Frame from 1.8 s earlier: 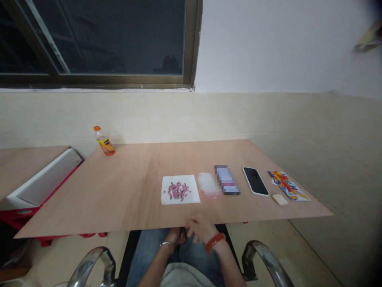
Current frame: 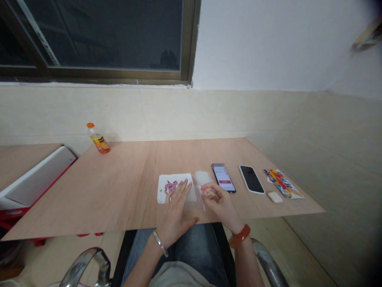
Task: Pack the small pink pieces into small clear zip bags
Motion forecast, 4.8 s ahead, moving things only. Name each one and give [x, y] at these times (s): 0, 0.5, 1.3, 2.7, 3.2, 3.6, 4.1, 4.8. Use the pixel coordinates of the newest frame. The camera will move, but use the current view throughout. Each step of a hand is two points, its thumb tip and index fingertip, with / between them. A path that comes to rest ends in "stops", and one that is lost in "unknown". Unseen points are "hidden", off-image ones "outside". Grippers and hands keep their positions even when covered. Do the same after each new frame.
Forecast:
small clear zip bag: [194, 194] [184, 207] [179, 208] [160, 200] [158, 200] [159, 200] [163, 201] [163, 198]
left hand: [193, 218]/[191, 186] [189, 218]/[187, 192] [186, 218]/[183, 196] [168, 204]/[161, 187] [167, 204]/[161, 190] [168, 205]/[162, 192] [170, 205]/[165, 191] [170, 203]/[165, 187]
right hand: [202, 195]/[203, 192] [191, 200]/[188, 197] [183, 205]/[187, 202] [182, 197]/[185, 197] [184, 196]/[183, 199] [183, 197]/[182, 197] [184, 187]/[183, 187] [184, 192]/[183, 189]

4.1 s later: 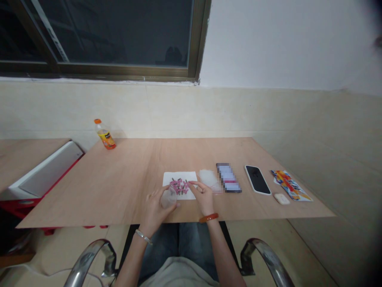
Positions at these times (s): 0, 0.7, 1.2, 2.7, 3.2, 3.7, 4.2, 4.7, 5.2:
right hand: [189, 185]/[188, 184] [188, 190]/[187, 187] [190, 184]/[190, 185] [184, 185]/[183, 184] [191, 183]/[191, 183] [188, 191]/[187, 192] [180, 188]/[178, 186] [191, 187]/[190, 184] [194, 188]/[192, 189]

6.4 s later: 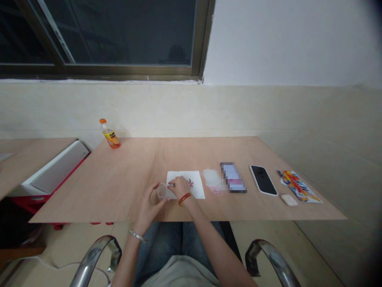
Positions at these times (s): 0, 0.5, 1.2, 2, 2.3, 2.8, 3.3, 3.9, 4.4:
small clear zip bag: [162, 191] [163, 192] [168, 191] [170, 192] [172, 192] [172, 193] [173, 193] [172, 193] [175, 189]
left hand: [167, 197]/[160, 185] [167, 197]/[161, 185] [171, 197]/[166, 185] [174, 200]/[169, 186] [177, 201]/[174, 187] [176, 201]/[172, 186] [177, 202]/[172, 187] [179, 199]/[172, 182] [182, 190]/[173, 184]
right hand: [169, 187]/[169, 186] [170, 188]/[169, 188] [177, 186]/[176, 186] [181, 185]/[179, 185] [178, 185]/[175, 183] [182, 191]/[181, 188] [184, 195]/[183, 191] [176, 190]/[173, 184] [178, 199]/[176, 184]

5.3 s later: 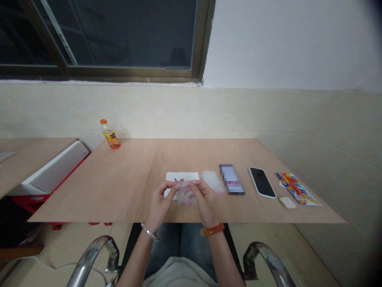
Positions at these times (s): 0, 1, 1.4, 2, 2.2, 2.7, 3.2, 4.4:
small clear zip bag: [184, 193] [183, 194] [183, 192] [170, 183] [157, 170] [153, 161] [154, 160] [155, 164]
left hand: [178, 187]/[178, 189] [181, 188]/[182, 188] [177, 186]/[178, 187] [164, 176]/[165, 179] [153, 163]/[154, 165] [150, 168]/[150, 161] [152, 172]/[158, 169] [183, 183]/[186, 177]
right hand: [191, 183]/[189, 185] [185, 187]/[182, 187] [187, 186]/[182, 186] [176, 177]/[171, 180] [161, 163]/[162, 165] [156, 155]/[157, 152] [154, 165]/[154, 162] [217, 188]/[215, 184]

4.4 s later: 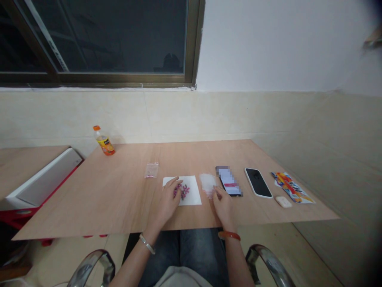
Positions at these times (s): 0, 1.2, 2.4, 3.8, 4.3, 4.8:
small clear zip bag: [209, 185] [183, 196] [169, 203] stops
left hand: [179, 189]/[183, 182] [179, 199]/[183, 197] [178, 210]/[172, 193] [173, 206]/[169, 191] stops
right hand: [215, 192]/[212, 187] [188, 197]/[186, 195] [189, 195]/[186, 193] [186, 190]/[183, 188] [185, 197]/[183, 196] [186, 192]/[185, 192]

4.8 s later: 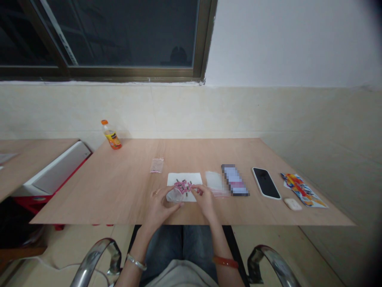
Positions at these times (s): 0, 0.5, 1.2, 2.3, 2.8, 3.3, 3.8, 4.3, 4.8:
right hand: [191, 188]/[190, 188] [184, 186]/[181, 184] [183, 194]/[182, 193] [185, 193]/[183, 191] [185, 193]/[183, 191] [184, 189]/[182, 187] [182, 189]/[180, 187] [184, 195]/[182, 193] [178, 186]/[176, 184]

